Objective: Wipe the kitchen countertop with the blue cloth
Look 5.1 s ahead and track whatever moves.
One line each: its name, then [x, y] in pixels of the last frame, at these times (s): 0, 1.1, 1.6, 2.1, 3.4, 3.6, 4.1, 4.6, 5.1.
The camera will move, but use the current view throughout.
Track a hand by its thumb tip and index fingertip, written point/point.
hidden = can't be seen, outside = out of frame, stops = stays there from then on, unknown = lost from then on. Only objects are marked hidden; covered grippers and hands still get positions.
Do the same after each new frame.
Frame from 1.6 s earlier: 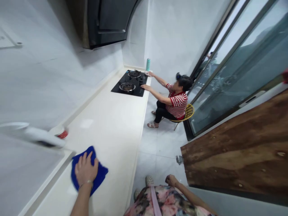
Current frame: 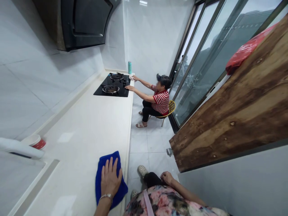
blue cloth: [111, 180] [108, 168] [108, 172] [109, 162] [97, 151] [98, 155] [106, 162] [99, 159] [88, 165]
left hand: [118, 170]/[116, 159] [114, 156]/[108, 150] [101, 183]/[98, 169] [116, 156]/[109, 148] [104, 143]/[97, 140] [105, 147]/[97, 145] outside outside outside
right hand: [158, 176]/[160, 179] [145, 160]/[141, 161] [109, 183]/[103, 173] [143, 160]/[138, 159] [138, 152]/[133, 152] [128, 150]/[123, 151] [105, 182]/[98, 173] [93, 163]/[90, 152] [73, 181]/[65, 171]

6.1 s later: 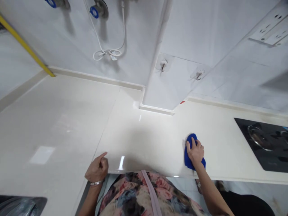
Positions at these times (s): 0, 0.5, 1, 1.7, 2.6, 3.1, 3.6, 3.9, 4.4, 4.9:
blue cloth: [194, 152] [156, 125] [125, 130] [178, 159] [151, 145] [163, 153] [191, 141] [177, 129] [149, 131] [150, 137]
left hand: [101, 158]/[102, 153] [102, 159]/[106, 153] [103, 160]/[108, 155] [104, 158]/[108, 151] stops
right hand: [189, 142]/[192, 138] [151, 118]/[157, 114] [114, 133]/[113, 123] [171, 156]/[170, 148] [141, 143]/[144, 133] [158, 160]/[154, 151] [185, 135]/[189, 131] [169, 124]/[175, 119] [139, 135]/[139, 126] [152, 150]/[151, 141]

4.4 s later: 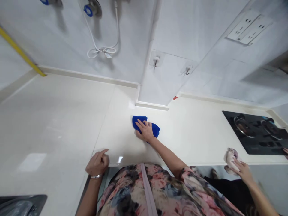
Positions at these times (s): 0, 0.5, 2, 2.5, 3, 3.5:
blue cloth: [145, 127] [147, 131] [151, 133] [154, 135] [129, 128] [123, 126]
left hand: [102, 155]/[107, 149] [102, 156]/[107, 149] [111, 148]/[114, 145] [144, 125]/[143, 123] [114, 118]/[110, 116] [133, 128]/[128, 119]
right hand: [137, 130]/[135, 123] [149, 144]/[148, 135] [161, 142]/[160, 134] [160, 142]/[159, 133] [166, 144]/[166, 135] [163, 145]/[163, 137]

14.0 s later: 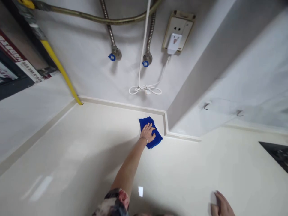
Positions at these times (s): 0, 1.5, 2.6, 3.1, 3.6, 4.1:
blue cloth: [150, 133] [157, 122] [157, 141] [167, 180] [144, 172] [78, 188]
left hand: [155, 133]/[155, 129] [162, 123]/[163, 118] [162, 143]/[164, 135] [175, 187]/[178, 172] [151, 175]/[151, 161] [89, 181]/[84, 170]
right hand: [213, 202]/[214, 192] [218, 204]/[216, 197] [217, 202]/[215, 193] [217, 201]/[215, 191] [219, 203]/[217, 192] [220, 204]/[218, 193]

